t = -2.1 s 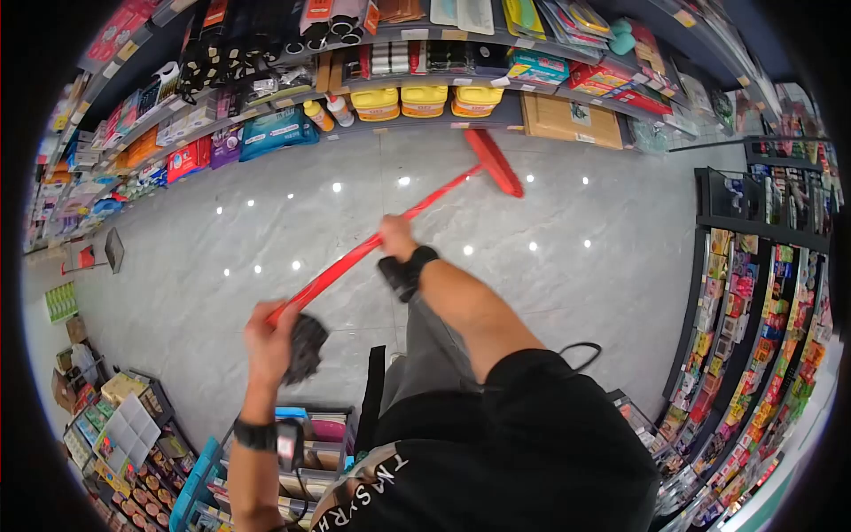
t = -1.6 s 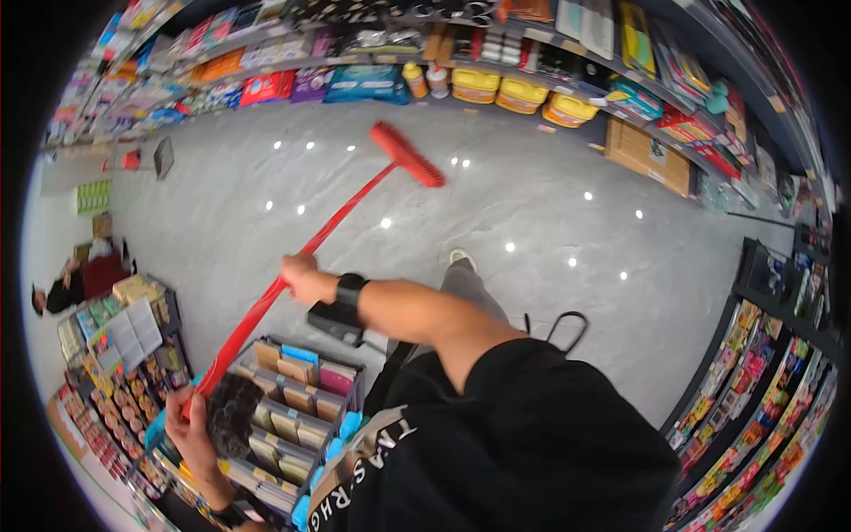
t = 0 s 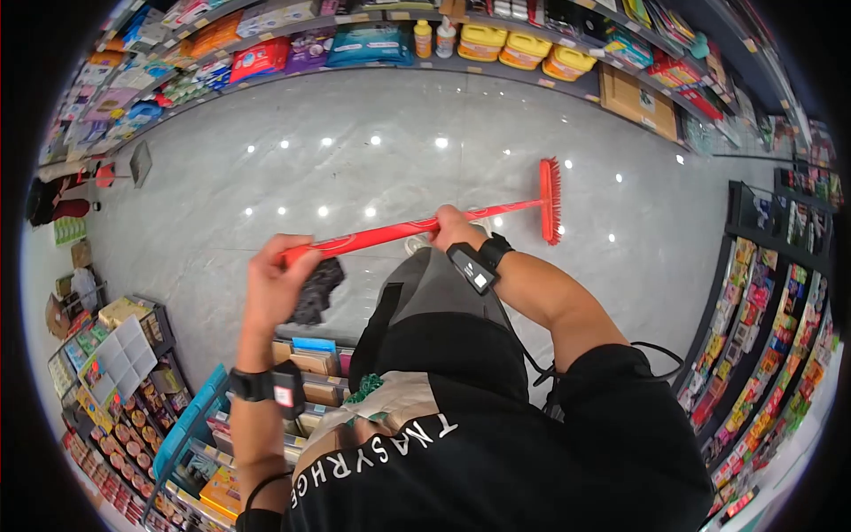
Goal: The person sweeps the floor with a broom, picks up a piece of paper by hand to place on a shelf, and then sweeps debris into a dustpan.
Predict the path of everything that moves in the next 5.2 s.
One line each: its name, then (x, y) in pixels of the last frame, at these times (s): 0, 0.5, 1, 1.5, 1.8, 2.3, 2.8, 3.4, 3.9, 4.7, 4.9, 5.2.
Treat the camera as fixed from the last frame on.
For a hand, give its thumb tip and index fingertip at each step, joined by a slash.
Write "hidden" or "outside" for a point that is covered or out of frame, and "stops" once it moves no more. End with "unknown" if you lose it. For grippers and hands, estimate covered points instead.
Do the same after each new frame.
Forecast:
red broom: (468, 215) (301, 230) (414, 173) (507, 131) (401, 91) (280, 106) (486, 86) (499, 162) (465, 124) (343, 185) (353, 192) (407, 180)
dark gray cloth: (316, 290) (173, 399) (243, 319) (369, 190) (242, 196) (116, 291) (300, 122) (185, 175) (194, 198) (178, 157) (181, 155) (171, 163)
left hand: (311, 256)/(306, 248) (139, 377)/(138, 372) (232, 275)/(228, 264) (396, 136)/(390, 136) (238, 153)/(238, 161) (96, 239)/(105, 249) (344, 94)/(344, 95) (202, 136)/(201, 153) (204, 182)/(208, 182) (182, 161)/(181, 161) (179, 156)/(183, 155) (170, 168)/(176, 162)
right hand: (434, 215)/(433, 214) (247, 266)/(249, 270) (363, 180)/(363, 186) (484, 133)/(480, 132) (352, 144)/(353, 140) (220, 155)/(221, 165) (429, 92)/(427, 97) (426, 171)/(419, 178) (377, 157)/(381, 160) (277, 305)/(283, 309) (268, 313)/(274, 320) (319, 243)/(317, 253)

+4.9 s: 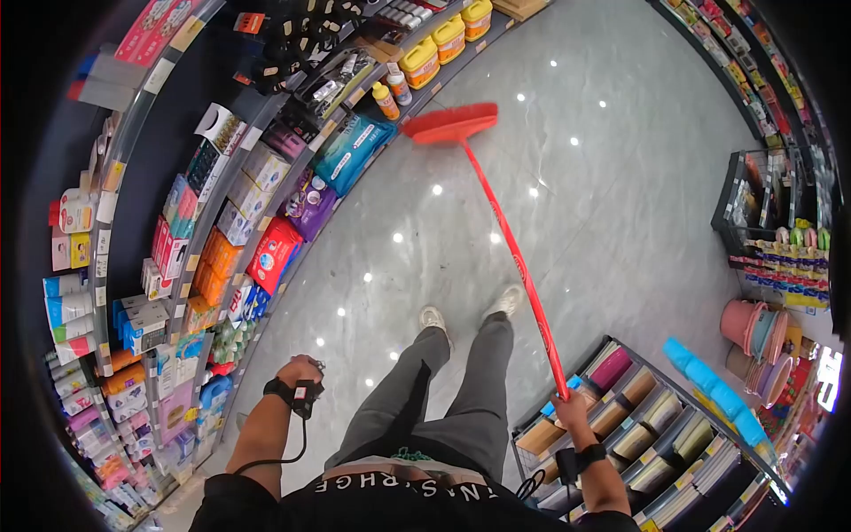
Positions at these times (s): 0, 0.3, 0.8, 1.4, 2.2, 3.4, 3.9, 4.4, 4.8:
red broom: (508, 235) (538, 180) (478, 149) (455, 275) (407, 227) (397, 305) (382, 268) (370, 267) (398, 341)
dark gray cloth: (315, 376) (308, 394) (344, 475) (296, 475) (312, 477) (317, 481) (321, 477) (324, 477) (323, 485)
left hand: (314, 379)/(316, 375) (313, 399)/(312, 389) (335, 474)/(329, 471) (293, 478)/(291, 475) (311, 480)/(312, 479) (314, 490)/(313, 488) (320, 482)/(321, 482) (323, 483)/(324, 482) (321, 490)/(321, 489)
right hand: (553, 394)/(560, 394) (535, 296)/(541, 305) (492, 254)/(496, 252) (501, 415)/(508, 413) (427, 336)/(431, 334) (459, 421)/(464, 419) (435, 350)/(441, 348) (413, 337)/(422, 341) (468, 436)/(477, 442)

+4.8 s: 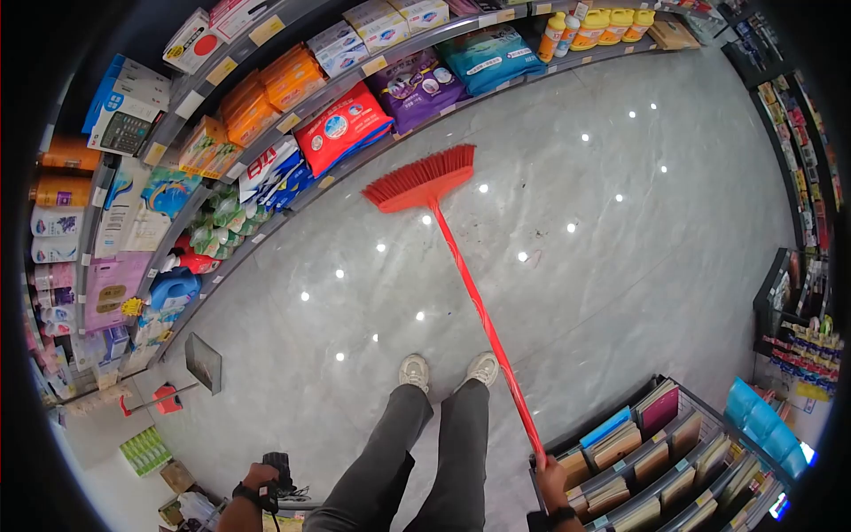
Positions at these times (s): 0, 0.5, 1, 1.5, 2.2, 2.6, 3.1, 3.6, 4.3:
red broom: (476, 299) (508, 224) (445, 204) (377, 225) (477, 332) (536, 390) (683, 338) (721, 116) (454, 224)
dark gray cloth: (281, 473) (295, 477) (313, 487) (318, 478) (301, 493) (272, 489) (230, 437) (704, 441) hidden
left hand: (275, 480)/(276, 478) (292, 484)/(292, 484) (311, 491)/(307, 493) (317, 482)/(314, 485) (295, 501)/(295, 499) (256, 465)/(265, 469) (220, 409)/(222, 390) (814, 267)/(722, 228) outside
right hand: (540, 453)/(543, 462) (528, 364)/(528, 374) (469, 335)/(473, 343) (444, 310)/(450, 320) (589, 456)/(597, 464) (615, 531)/outside (651, 431)/(640, 461) (647, 153)/(638, 162) (360, 333)/(360, 350)

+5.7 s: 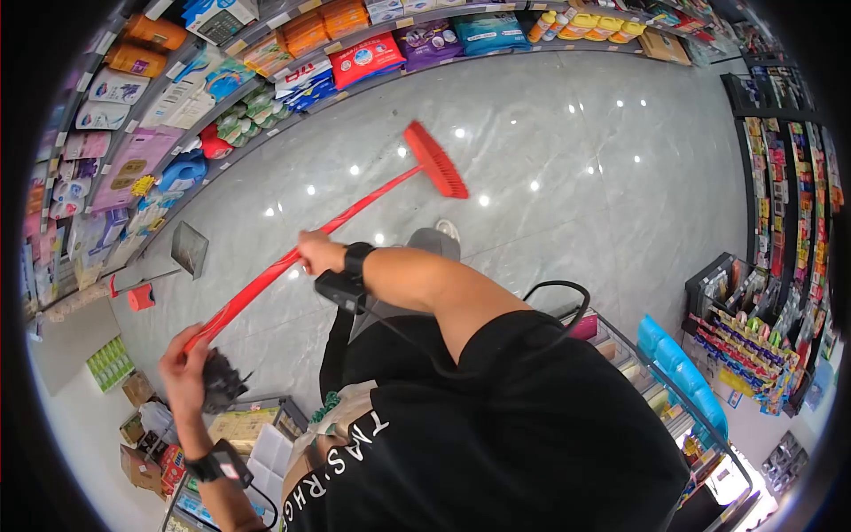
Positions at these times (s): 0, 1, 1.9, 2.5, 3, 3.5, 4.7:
red broom: (346, 215) (327, 192) (421, 227) (213, 361) (155, 374) (138, 322) (247, 231)
dark gray cloth: (221, 382) (282, 382) (309, 359) (207, 485) (193, 450) (140, 391) (210, 292)
left hand: (201, 341)/(198, 327) (251, 345)/(246, 336) (296, 318)/(294, 305) (179, 472)/(176, 464) (176, 436)/(170, 432) (138, 373)/(130, 361) (210, 272)/(212, 276)
right hand: (302, 235)/(302, 246) (313, 237)/(319, 241) (394, 227)/(395, 237) (207, 367)/(212, 377) (172, 378)/(176, 378) (156, 337)/(157, 335) (276, 250)/(293, 249)

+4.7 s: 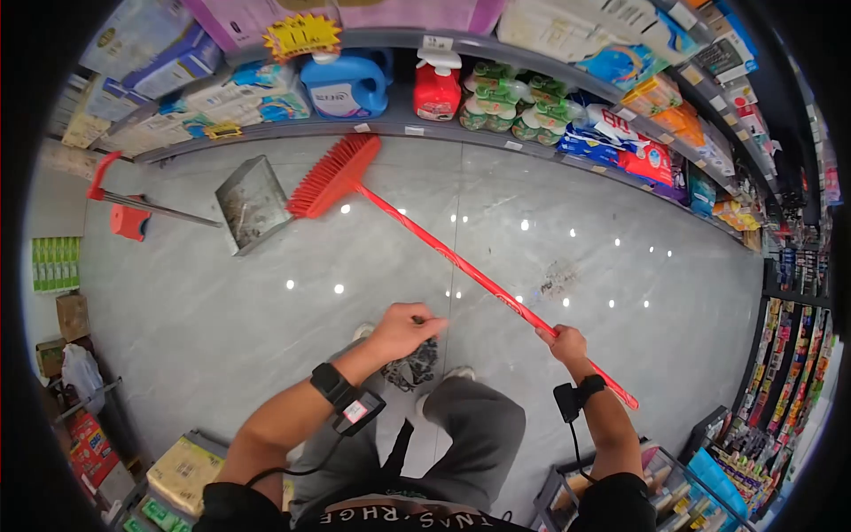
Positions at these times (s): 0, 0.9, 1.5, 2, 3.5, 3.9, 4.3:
red broom: (459, 262) (528, 281) (476, 257) (425, 177) (443, 183) (509, 208) (526, 283)
dark gray cloth: (412, 363) (467, 327) (456, 333) (438, 319) (449, 319) (445, 312) (452, 312)
left hand: (441, 324)/(433, 332) (503, 304)/(495, 307) (492, 313)/(485, 316) (471, 296)/(462, 298) (484, 298)/(476, 296) (480, 292)/(472, 289) (487, 293)/(479, 290)
right hand: (539, 330)/(553, 337) (548, 392)/(551, 403) (526, 364)/(532, 373) (486, 267)/(495, 277) (500, 243)/(511, 252) (540, 305)/(545, 317) (532, 393)/(535, 406)

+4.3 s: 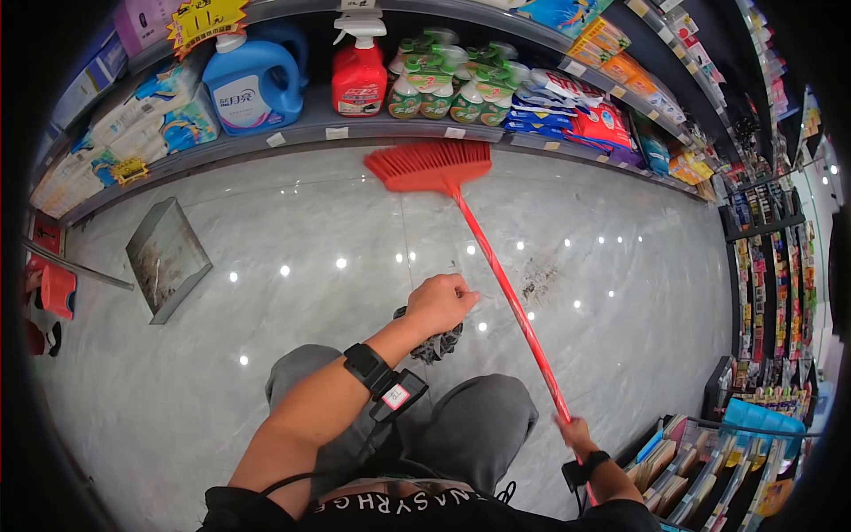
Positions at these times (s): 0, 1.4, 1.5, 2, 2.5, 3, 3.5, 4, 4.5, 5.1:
red broom: (507, 289) (349, 202) (352, 199) (503, 316) (470, 307) (429, 199) (503, 244) (550, 350) (606, 319) (580, 228)
dark gray cloth: (433, 339) (406, 331) (393, 317) (431, 293) (409, 286) (406, 296) (424, 306) (446, 314) (424, 299) (429, 296)
left hand: (477, 298)/(463, 299) (446, 284)/(436, 288) (432, 269)/(425, 272) (473, 249)/(470, 253) (453, 244)/(447, 246) (447, 252)/(443, 252) (464, 264)/(458, 266) (481, 275)/(475, 276) (454, 257)/(446, 257) (444, 253)/(437, 254)
right hand: (554, 414)/(562, 428) (408, 251)/(420, 253) (424, 259)/(436, 263) (591, 441)/(604, 449) (551, 400)/(565, 414) (499, 261)/(518, 280) (551, 351)/(560, 374) (559, 492)/(551, 513) (593, 377)/(581, 399) (561, 274)/(556, 278)

